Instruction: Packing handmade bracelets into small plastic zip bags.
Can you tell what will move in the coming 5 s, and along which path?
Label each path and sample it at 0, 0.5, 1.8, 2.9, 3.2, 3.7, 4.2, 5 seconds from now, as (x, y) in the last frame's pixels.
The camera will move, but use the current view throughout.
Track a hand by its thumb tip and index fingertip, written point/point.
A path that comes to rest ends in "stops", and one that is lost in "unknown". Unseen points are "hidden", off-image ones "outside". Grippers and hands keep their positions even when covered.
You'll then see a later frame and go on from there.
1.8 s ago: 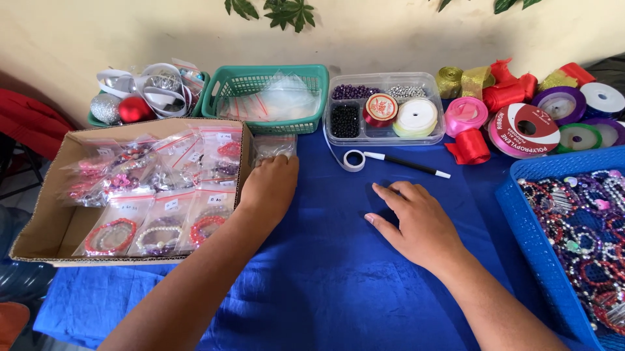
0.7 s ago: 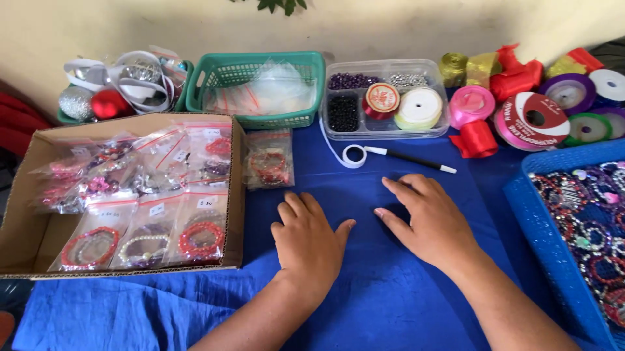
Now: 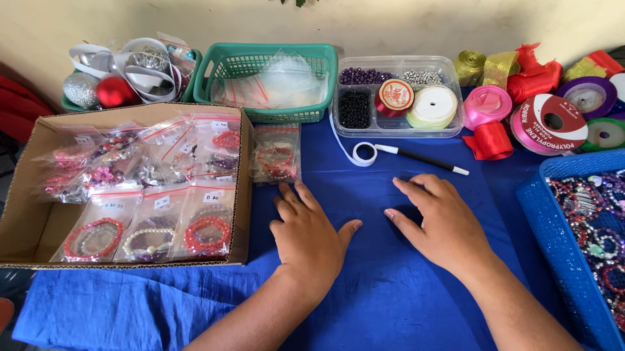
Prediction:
left hand: (357, 224)/(294, 179) (358, 225)/(295, 179) (362, 224)/(301, 168) (360, 229)/(292, 186) (360, 228)/(295, 184) (387, 245)/(351, 190) (405, 252)/(396, 190) (427, 285)/(448, 253)
right hand: (389, 216)/(396, 182) (389, 217)/(396, 183) (390, 219)/(396, 184) (391, 220)/(397, 185) (392, 217)/(398, 183) (392, 220)/(396, 185) (403, 213)/(401, 186) (545, 290)/(542, 276)

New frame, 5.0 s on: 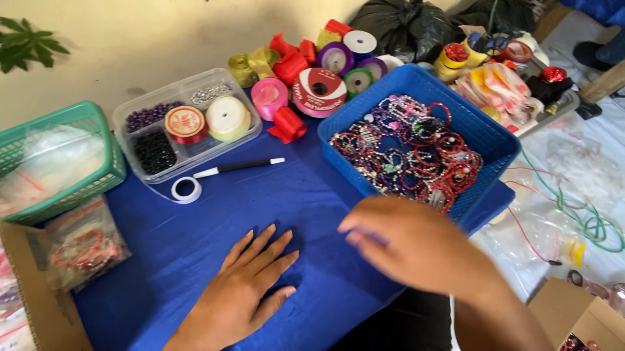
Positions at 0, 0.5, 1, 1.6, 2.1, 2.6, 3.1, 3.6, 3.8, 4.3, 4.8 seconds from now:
black and silver bead bracelet: hidden hidden hidden (250, 236) (212, 224) (206, 230) (205, 227) (215, 230) (211, 230) (223, 229) (212, 239)
left hand: (292, 293)/(295, 252) (295, 293)/(299, 251) (297, 294)/(301, 254) (248, 260)/(236, 227) (192, 231)/(194, 232) (182, 229)/(191, 228) (200, 234)/(197, 232) (207, 244)/(200, 235) (205, 238)/(205, 231) (221, 245)/(221, 233) (221, 246)/(206, 232)
right hand: (354, 246)/(350, 234) (414, 186)/(424, 180) (389, 163)/(397, 163) (251, 226)/(254, 213) (229, 215)/(226, 209) (217, 252)/(205, 229) (225, 223)/(220, 223) (226, 223)/(230, 217) (226, 222)/(222, 215) (229, 217)/(231, 214) (226, 224)/(215, 235)

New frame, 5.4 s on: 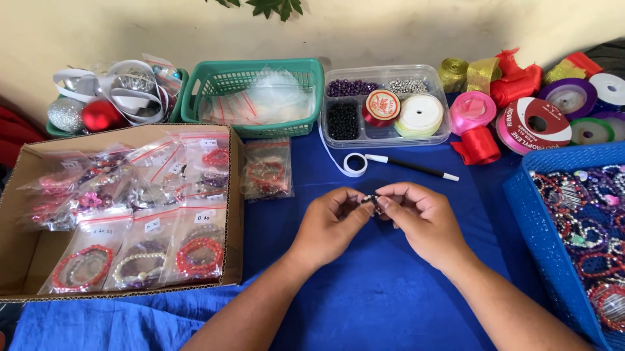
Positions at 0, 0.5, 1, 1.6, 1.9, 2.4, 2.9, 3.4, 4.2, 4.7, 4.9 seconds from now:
black and silver bead bracelet: (372, 204) (374, 214) (375, 214) (379, 216) (379, 217) (379, 214) (375, 216) stops
small clear zip bag: hidden hidden hidden hidden hidden (262, 71) (354, 159) (357, 192) (368, 228) (352, 219) (348, 219)
left hand: (371, 211)/(368, 207) (369, 212)/(363, 199) (366, 203)/(356, 189) (245, 98)/(238, 100) (258, 107)/(248, 104) (258, 88)/(253, 90) (362, 182)/(350, 192) (379, 230)/(369, 226) (375, 253)/(372, 182) (363, 244)/(352, 187) (363, 253)/(346, 189)
right hand: (384, 204)/(378, 196) (381, 207)/(378, 198) (383, 207)/(381, 198) (386, 209)/(385, 200) (386, 212)/(387, 201) (385, 210)/(385, 200) (388, 202)/(386, 195) (384, 208)/(380, 201) (377, 224)/(371, 209) (374, 223)/(373, 193) (374, 231)/(374, 201)

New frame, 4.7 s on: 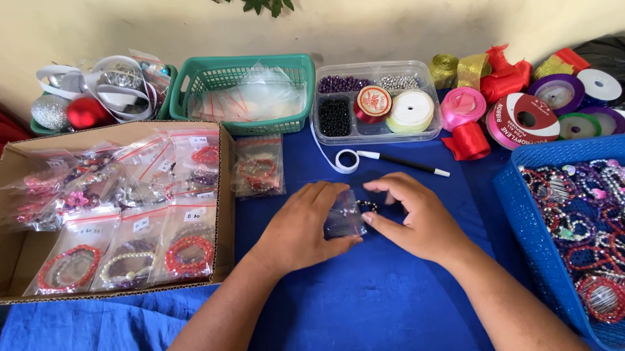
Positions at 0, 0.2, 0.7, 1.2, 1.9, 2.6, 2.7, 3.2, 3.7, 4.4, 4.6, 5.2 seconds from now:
black and silver bead bracelet: (366, 212) (365, 209) (371, 208) (362, 213) (350, 212) (347, 208) (339, 216) (350, 238) (353, 238) (357, 239) (357, 237) (360, 235)
small clear zip bag: (344, 216) (340, 216) (340, 214) (341, 215) (345, 212) (342, 210) (338, 214) (347, 238) (350, 242) (356, 242) (356, 240) (357, 234)
left hand: (355, 241)/(344, 184) (355, 250)/(337, 187) (355, 243)/(337, 183) (357, 245)/(344, 184) (360, 245)/(349, 184) (363, 236)/(342, 178) (361, 237)/(342, 178) (347, 210)/(330, 180) (340, 210)/(343, 204) (342, 222)/(337, 207) (341, 221)/(336, 206) (338, 216)/(330, 208)
right hand: (366, 221)/(365, 190) (366, 229)/(366, 198) (370, 223)/(374, 201) (369, 229)/(359, 201) (368, 226)/(363, 191) (365, 213)/(357, 192) (358, 219)/(352, 196) (364, 207)/(356, 181) (361, 217)/(355, 190) (372, 222)/(347, 201) (372, 221)/(346, 203) (384, 217)/(359, 203)

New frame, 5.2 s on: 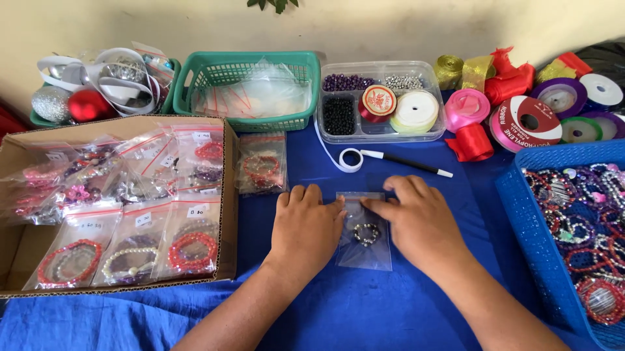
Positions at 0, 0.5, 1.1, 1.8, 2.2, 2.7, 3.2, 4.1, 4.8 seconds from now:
black and silver bead bracelet: (366, 233) (367, 232) hidden hidden (266, 231) stops
small clear zip bag: (363, 232) (365, 231) (336, 211) (267, 211) (259, 221) stops
left hand: (344, 214)/(336, 206) (353, 218)/(338, 201) (349, 244)/(342, 202) (278, 235)/(268, 207) (373, 247)/(357, 209) (376, 225)/(372, 195) (392, 244)/(397, 216) (577, 207)/(580, 208) (527, 210)/(523, 205)
right hand: (390, 216)/(365, 202) (412, 217)/(385, 205) (384, 215)/(371, 189) (379, 215)/(372, 193) (380, 216)/(373, 192) (390, 219)/(391, 188) (423, 262)/(434, 243) (593, 242)/(587, 223) (578, 237)/(577, 233)

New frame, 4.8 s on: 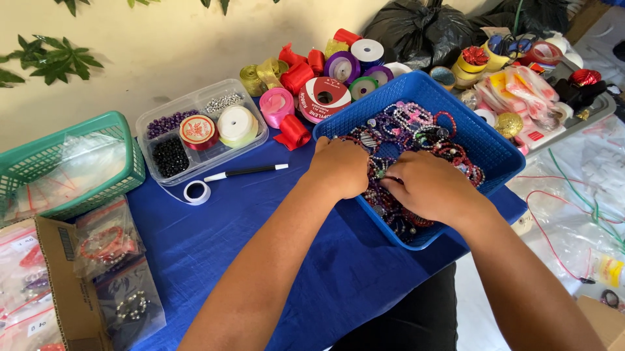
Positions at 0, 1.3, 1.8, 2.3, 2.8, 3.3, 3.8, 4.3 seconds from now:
purple bead strand with white pearls: hidden (202, 190) (205, 208) (216, 207) (214, 223) (188, 236) (203, 236) (191, 245)
left hand: (355, 177)/(355, 172) (160, 205)/(171, 228) (157, 244)/(154, 240) (181, 259)/(177, 256) (180, 247)/(197, 258) (130, 230)/(157, 225) (179, 233)/(195, 222) (205, 249)/(216, 246)
right hand: (388, 184)/(390, 181) (227, 195)/(239, 193) (236, 198)/(242, 189) (205, 263)/(195, 248) (216, 221)/(216, 214) (221, 247)/(222, 237) (208, 274)/(186, 262) (199, 241)/(190, 220)

